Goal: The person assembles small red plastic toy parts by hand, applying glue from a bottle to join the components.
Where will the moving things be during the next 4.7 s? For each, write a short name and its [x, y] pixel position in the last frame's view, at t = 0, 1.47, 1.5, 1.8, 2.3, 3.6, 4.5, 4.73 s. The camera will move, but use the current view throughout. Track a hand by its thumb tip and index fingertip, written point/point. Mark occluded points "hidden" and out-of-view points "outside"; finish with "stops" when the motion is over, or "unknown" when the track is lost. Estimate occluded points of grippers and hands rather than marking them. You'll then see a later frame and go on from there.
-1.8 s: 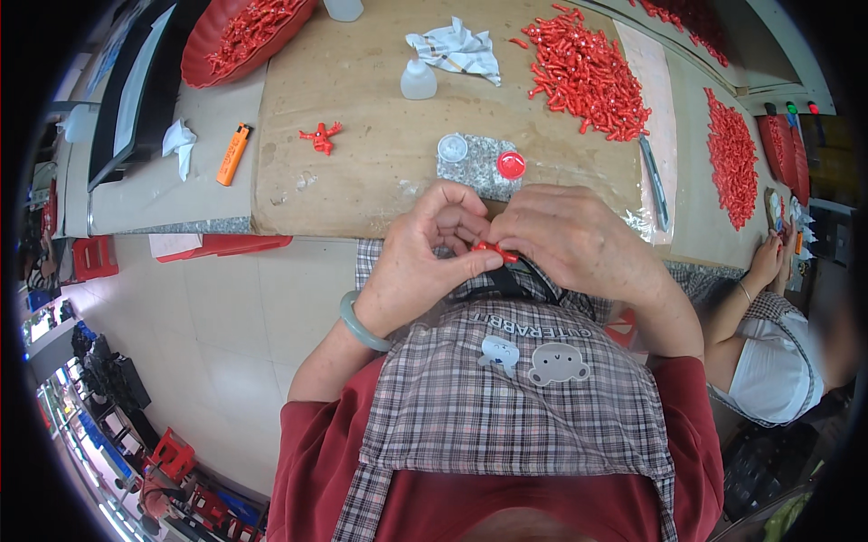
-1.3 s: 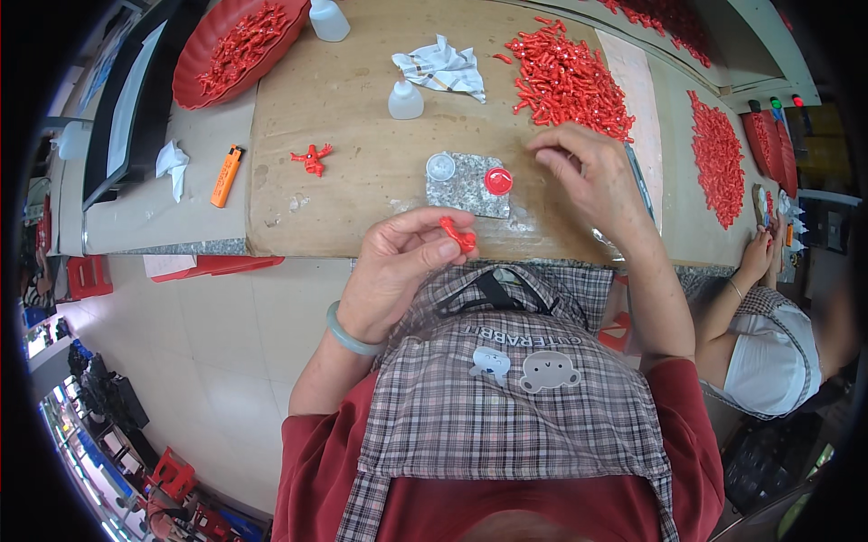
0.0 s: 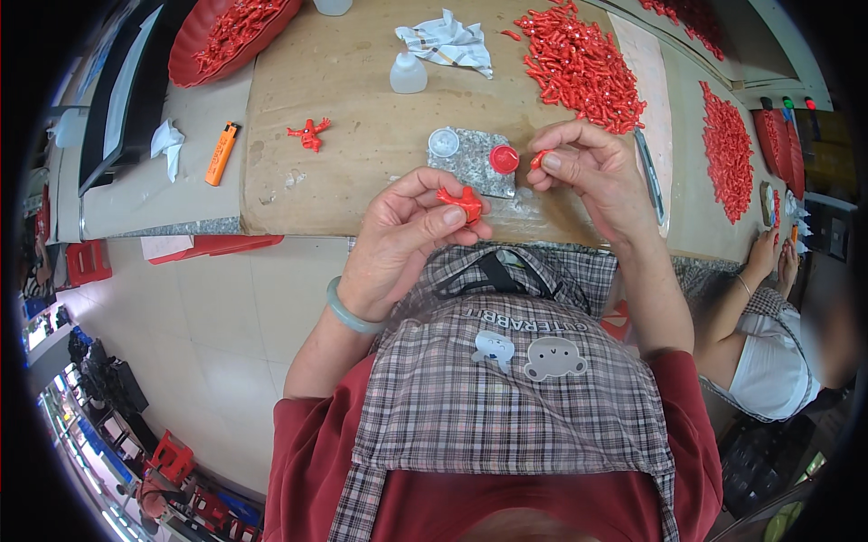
small red plastic toy arm: [538, 160] [502, 199] [502, 200] [504, 200] [500, 210] [504, 218] stops
left hand: [456, 207]/[461, 188] [470, 227]/[494, 200] [465, 227]/[495, 199] [471, 218]/[500, 195] [482, 212]/[490, 211] [488, 220]/[493, 221] [487, 223]/[489, 217] [486, 222]/[485, 220]
right hand: [546, 156]/[535, 142] [511, 203]/[509, 190] [511, 201]/[509, 188] [513, 199]/[514, 186] [500, 225]/[502, 192] [506, 222]/[505, 208] stops

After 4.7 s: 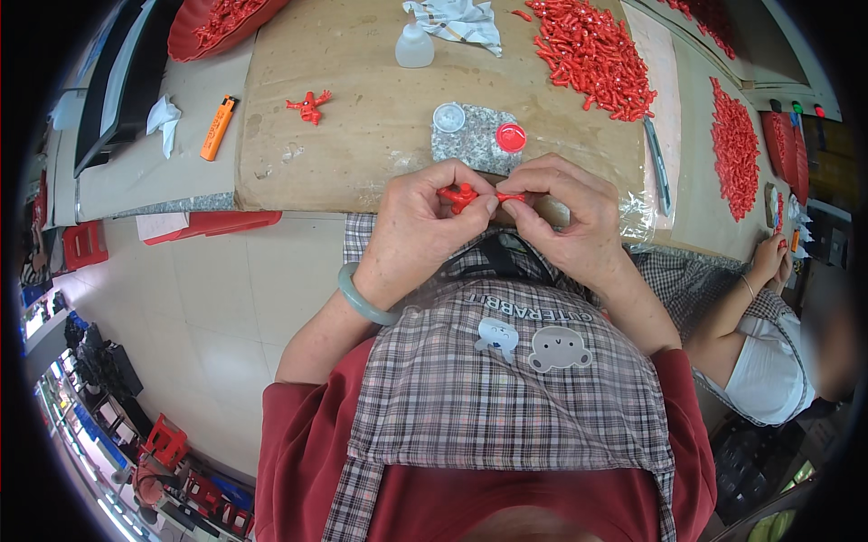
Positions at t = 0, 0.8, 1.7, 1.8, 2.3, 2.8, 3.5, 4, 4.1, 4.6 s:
red plastic toy figure body: [464, 195] [464, 181] [481, 182] [480, 183] [486, 194] [483, 188] [489, 197] [494, 199] [496, 202] [502, 212]
small red plastic toy arm: [511, 196] [510, 187] [502, 179] [501, 181] [504, 195] [513, 189] [517, 200] [520, 203] [520, 204] [522, 212]
left hand: [491, 202]/[489, 200] [462, 198]/[497, 181] [481, 197]/[486, 166] [480, 197]/[486, 171] [482, 205]/[490, 178] [483, 203]/[489, 175] [485, 209]/[487, 180] [489, 214]/[497, 187] [488, 214]/[496, 190] [498, 224]/[506, 201]

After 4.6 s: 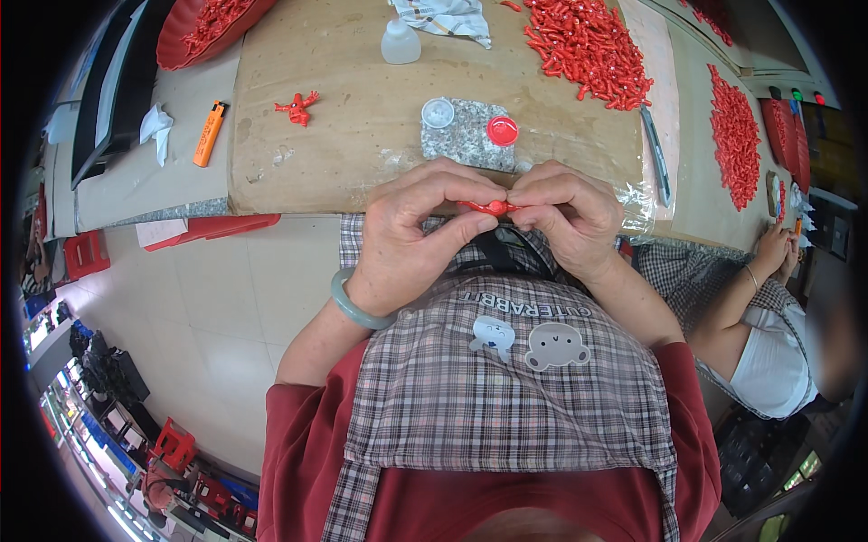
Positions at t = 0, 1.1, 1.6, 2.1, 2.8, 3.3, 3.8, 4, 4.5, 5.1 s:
left hand: [491, 220]/[498, 196] [482, 208]/[489, 184] [487, 208]/[497, 189] [490, 208]/[499, 192] [501, 230]/[506, 210] [496, 215]/[497, 203] [491, 213]/[489, 201] [489, 212]/[486, 194] [495, 220]/[493, 193] [494, 237]/[496, 214]
right hand: [511, 207]/[510, 193] [512, 202]/[517, 184] [511, 204]/[519, 189] [510, 204]/[521, 192] [530, 222]/[531, 206] [509, 218]/[524, 196] [513, 212]/[523, 195] [518, 213]/[520, 193] [534, 220]/[531, 199] [537, 238]/[527, 222]

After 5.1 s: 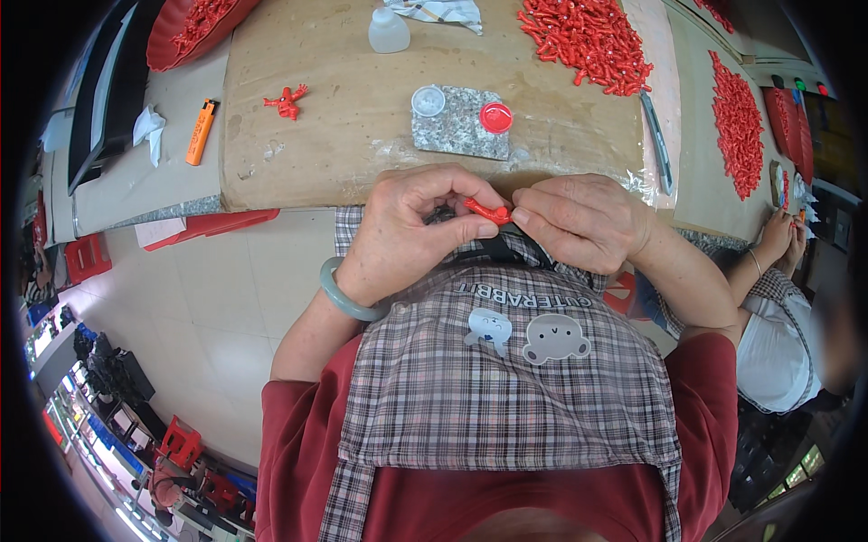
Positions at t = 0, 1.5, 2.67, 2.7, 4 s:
red plastic toy figure body: [495, 214] [479, 191] [481, 198] [482, 199] [473, 205]
small red plastic toy arm: hidden [517, 185] [532, 124] stops
left hand: [490, 227]/[491, 203] [476, 205]/[481, 180] [479, 215]/[478, 189] [482, 216]/[482, 190] [471, 219]/[477, 194]
right hand: [535, 228]/[524, 211] [532, 191]/[525, 178] [540, 110]/[551, 128] stops

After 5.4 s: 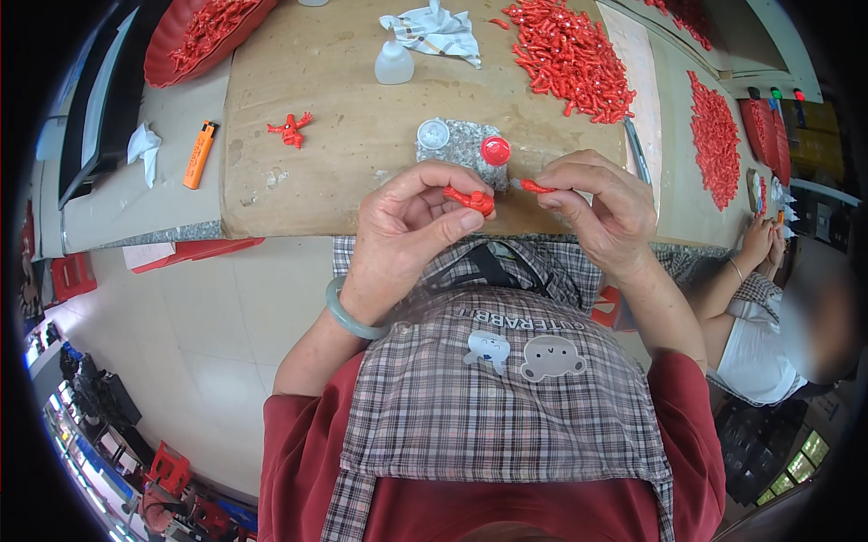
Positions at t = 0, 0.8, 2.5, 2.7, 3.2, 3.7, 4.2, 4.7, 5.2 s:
red plastic toy figure body: [476, 202] [489, 211] [496, 221] [498, 225] [502, 235] [500, 231] [496, 233] [494, 236] [486, 221]
small red plastic toy arm: [536, 187] [515, 221] [517, 228] [519, 230] [518, 240] [517, 228] [507, 225] [504, 226] [503, 218]
left hand: [477, 219]/[478, 187] [487, 222]/[489, 194] [490, 233]/[497, 209] [489, 235]/[498, 214] [493, 247]/[503, 225] [488, 237]/[498, 221] [485, 234]/[492, 222] [483, 234]/[493, 221] [476, 228]/[485, 212]
right hand: [537, 195]/[541, 175] [525, 224]/[525, 211] [520, 238]/[527, 219] [519, 237]/[526, 221] [517, 243]/[531, 230] [519, 231]/[518, 224] [517, 224]/[512, 221] [518, 219]/[509, 225] [521, 210]/[513, 222]

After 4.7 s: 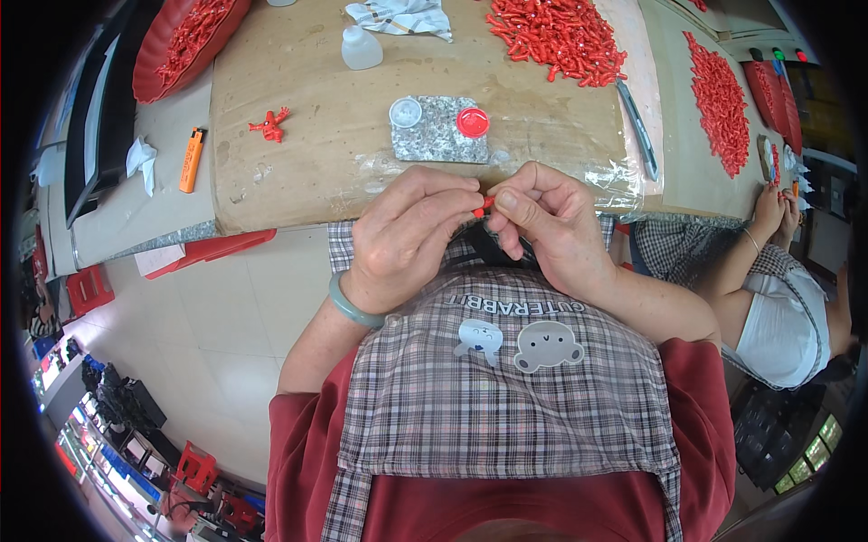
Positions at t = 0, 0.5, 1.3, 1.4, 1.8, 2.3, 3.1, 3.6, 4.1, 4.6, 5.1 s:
red plastic toy figure body: [479, 211] [470, 196] [465, 191] [465, 192] [467, 193] [479, 217] [479, 210] [473, 201] [475, 214] [476, 209] [465, 188]
small red plastic toy arm: [490, 201] [487, 192] [490, 190] [490, 190] [487, 194] [497, 222] [499, 214] [496, 200] [498, 221] [497, 215] [486, 186]
left hand: [468, 211]/[475, 196] [461, 205]/[467, 187] [463, 206]/[466, 181] unknown
right hand: [504, 193]/[496, 200] [505, 182]/[498, 196] [517, 165]/[485, 187] [523, 157]/[485, 183] [504, 185]/[485, 188] [514, 223]/[508, 213] [500, 224]/[500, 202] [493, 214]/[498, 184] [502, 224]/[502, 207] [501, 226]/[500, 201] [488, 194]/[486, 188]

